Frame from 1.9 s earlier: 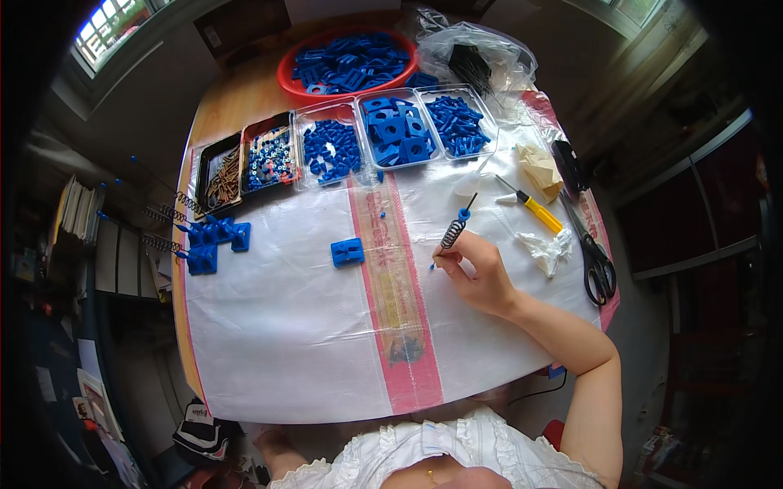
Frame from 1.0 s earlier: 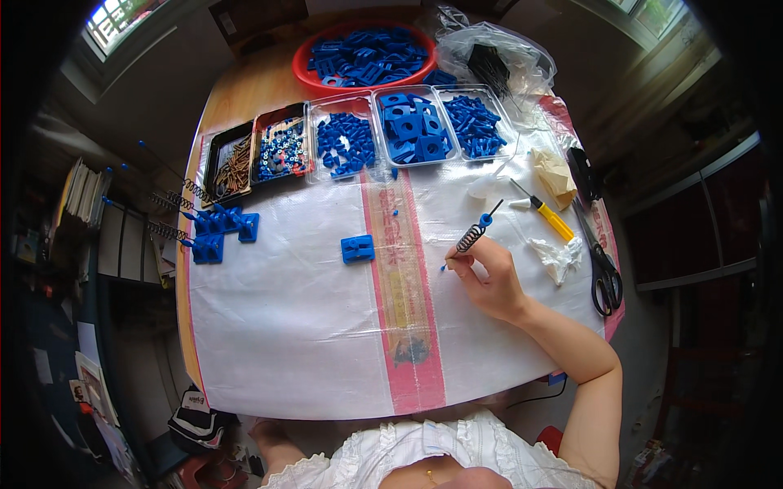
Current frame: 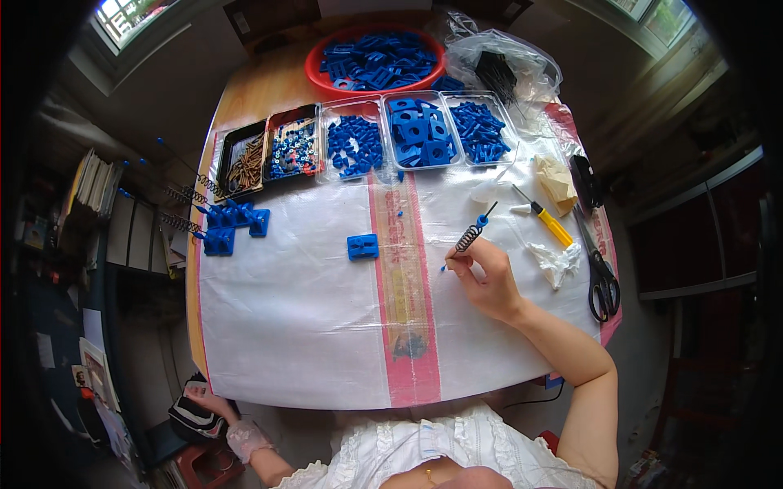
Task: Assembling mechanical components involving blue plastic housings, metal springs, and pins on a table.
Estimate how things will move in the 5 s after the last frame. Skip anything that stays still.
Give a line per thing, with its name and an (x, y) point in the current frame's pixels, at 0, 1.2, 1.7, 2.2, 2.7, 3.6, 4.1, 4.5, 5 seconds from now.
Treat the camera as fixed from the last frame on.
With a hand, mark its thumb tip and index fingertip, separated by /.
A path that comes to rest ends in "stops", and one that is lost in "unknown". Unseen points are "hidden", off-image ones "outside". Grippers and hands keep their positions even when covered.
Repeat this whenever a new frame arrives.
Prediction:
black spring antenna rod with blue ends: (467, 238) (534, 256) (527, 255) (523, 239) (523, 232) (523, 232) (521, 228) (463, 257) (486, 242)
left hand: (197, 384)/(188, 387) (446, 270)/(454, 267) (446, 276)/(453, 279) (446, 274)/(450, 278) (444, 269)/(450, 274) (445, 269)/(447, 276) (455, 285)/(457, 286) (445, 270)/(446, 251) (466, 335)/(460, 317)
right hand: (455, 262)/(459, 257) (474, 264)/(477, 262) (470, 271)/(473, 268) (471, 266)/(473, 261) (476, 257)/(477, 252) (483, 253)/(481, 255) (485, 257)/(483, 258) (476, 306)/(482, 304) (509, 274)/(514, 270)

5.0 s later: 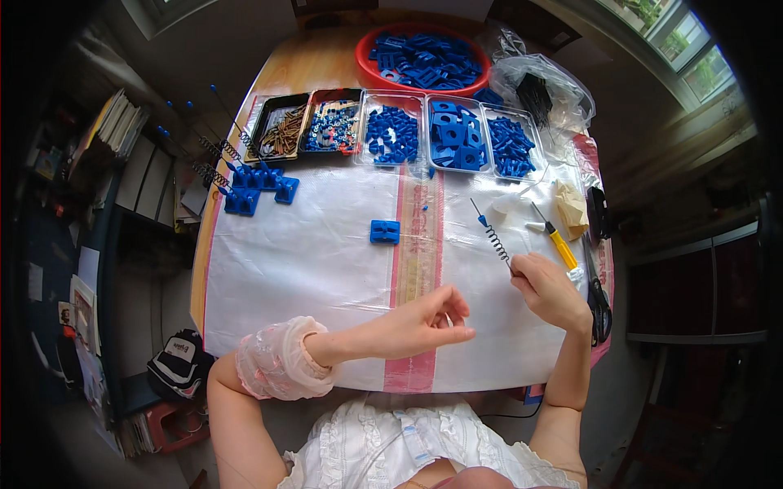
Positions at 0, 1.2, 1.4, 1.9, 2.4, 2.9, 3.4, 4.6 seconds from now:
black spring antenna rod with blue ends: (499, 248) (472, 263) stops
white glue bottle with thin nozzle: (502, 208) (502, 208) (502, 208) (521, 214) (502, 239) (503, 238) (503, 251) (499, 256)
left hand: (468, 331)/(463, 314) (368, 256)/(364, 220) (374, 256)/(372, 217) (378, 249)/(375, 220) (378, 248)/(374, 222) (379, 248)/(375, 223) (383, 252)/(378, 229) (385, 254)/(381, 230)
right hand: (513, 283)/(519, 280) (523, 240)/(533, 221) (504, 217)/(519, 196) (509, 214)/(511, 207) (505, 240)/(493, 233) (504, 236)/(504, 233) (495, 250)/(503, 247) (493, 256)/(504, 255)

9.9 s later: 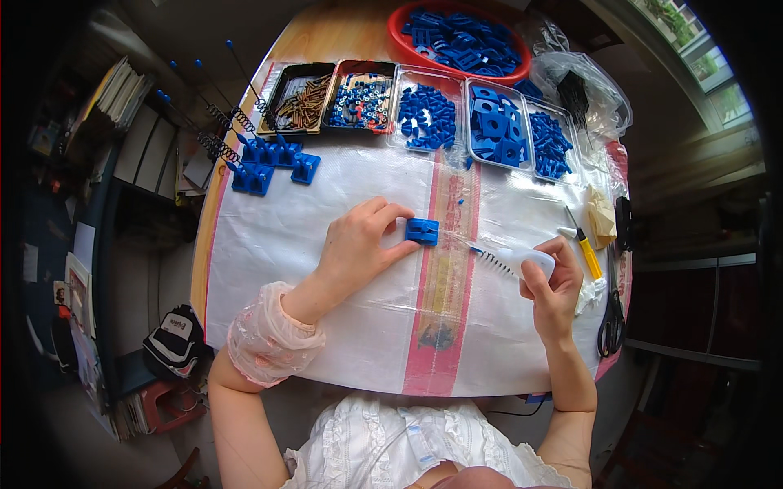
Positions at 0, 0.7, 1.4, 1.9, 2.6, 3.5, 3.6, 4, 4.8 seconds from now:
white glue bottle with thin nozzle: (543, 252) (570, 215) (588, 195) (549, 205) (540, 207) stops

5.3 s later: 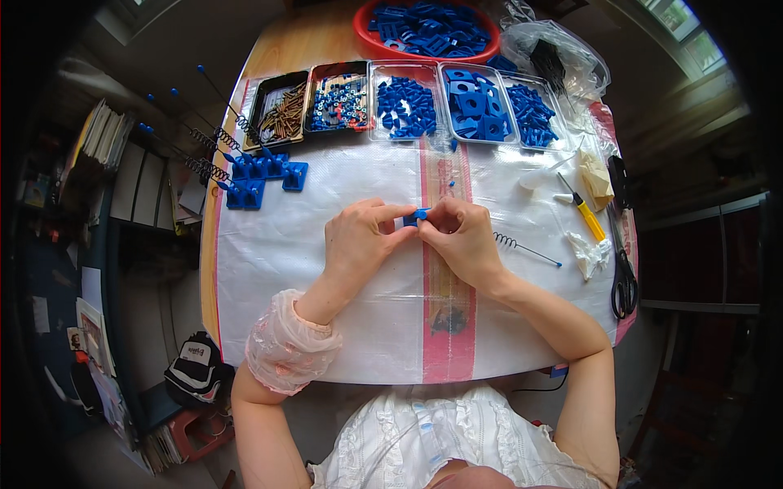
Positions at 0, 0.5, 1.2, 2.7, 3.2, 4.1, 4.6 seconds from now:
black spring antenna rod with blue ends: (505, 241) (505, 241) (505, 241) (505, 241) (504, 239) (513, 282) (511, 245)
left hand: (408, 230)/(412, 207) (406, 229)/(411, 206) (406, 229)/(411, 206) (409, 230)/(409, 207) (412, 232)/(409, 204) (455, 289)/(461, 275) (464, 286)/(474, 283)
right hand: (421, 222)/(426, 224) (417, 219)/(422, 219) (416, 218)/(424, 221) (424, 224)/(436, 204) (488, 240)/(496, 224) (511, 291)/(506, 279) (539, 283)/(547, 273)

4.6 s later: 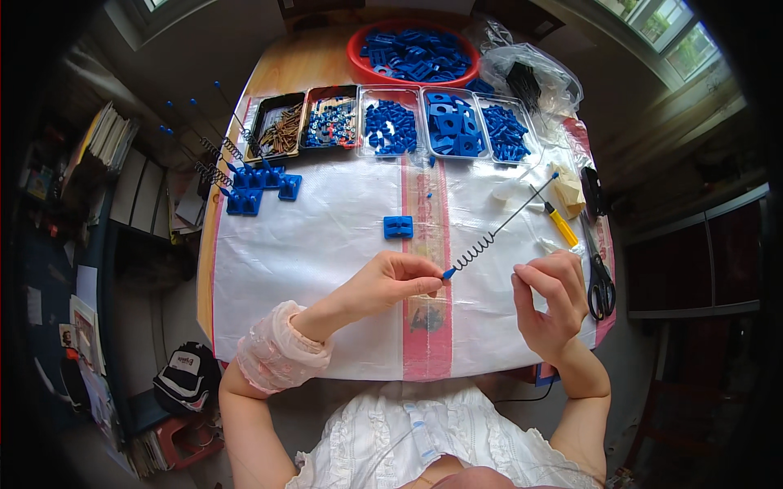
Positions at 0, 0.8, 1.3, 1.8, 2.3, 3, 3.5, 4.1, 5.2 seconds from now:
black spring antenna rod with blue ends: (481, 246) (467, 224) (460, 212) (455, 189) (441, 187) (431, 190) (423, 201) (417, 201) (425, 197)
left hand: (439, 284)/(449, 283) (430, 268)/(447, 272) (422, 254)/(439, 256) (415, 275)/(416, 279) (395, 243)/(394, 211) (398, 241)/(396, 218) stops
right hand: (506, 278)/(510, 266) (447, 250)/(440, 240) (436, 239)/(431, 228) (433, 216)/(431, 203) (416, 208)/(416, 195) (409, 212)/(408, 198) (406, 216)/(404, 203) (404, 217)/(402, 206) (406, 215)/(407, 201)

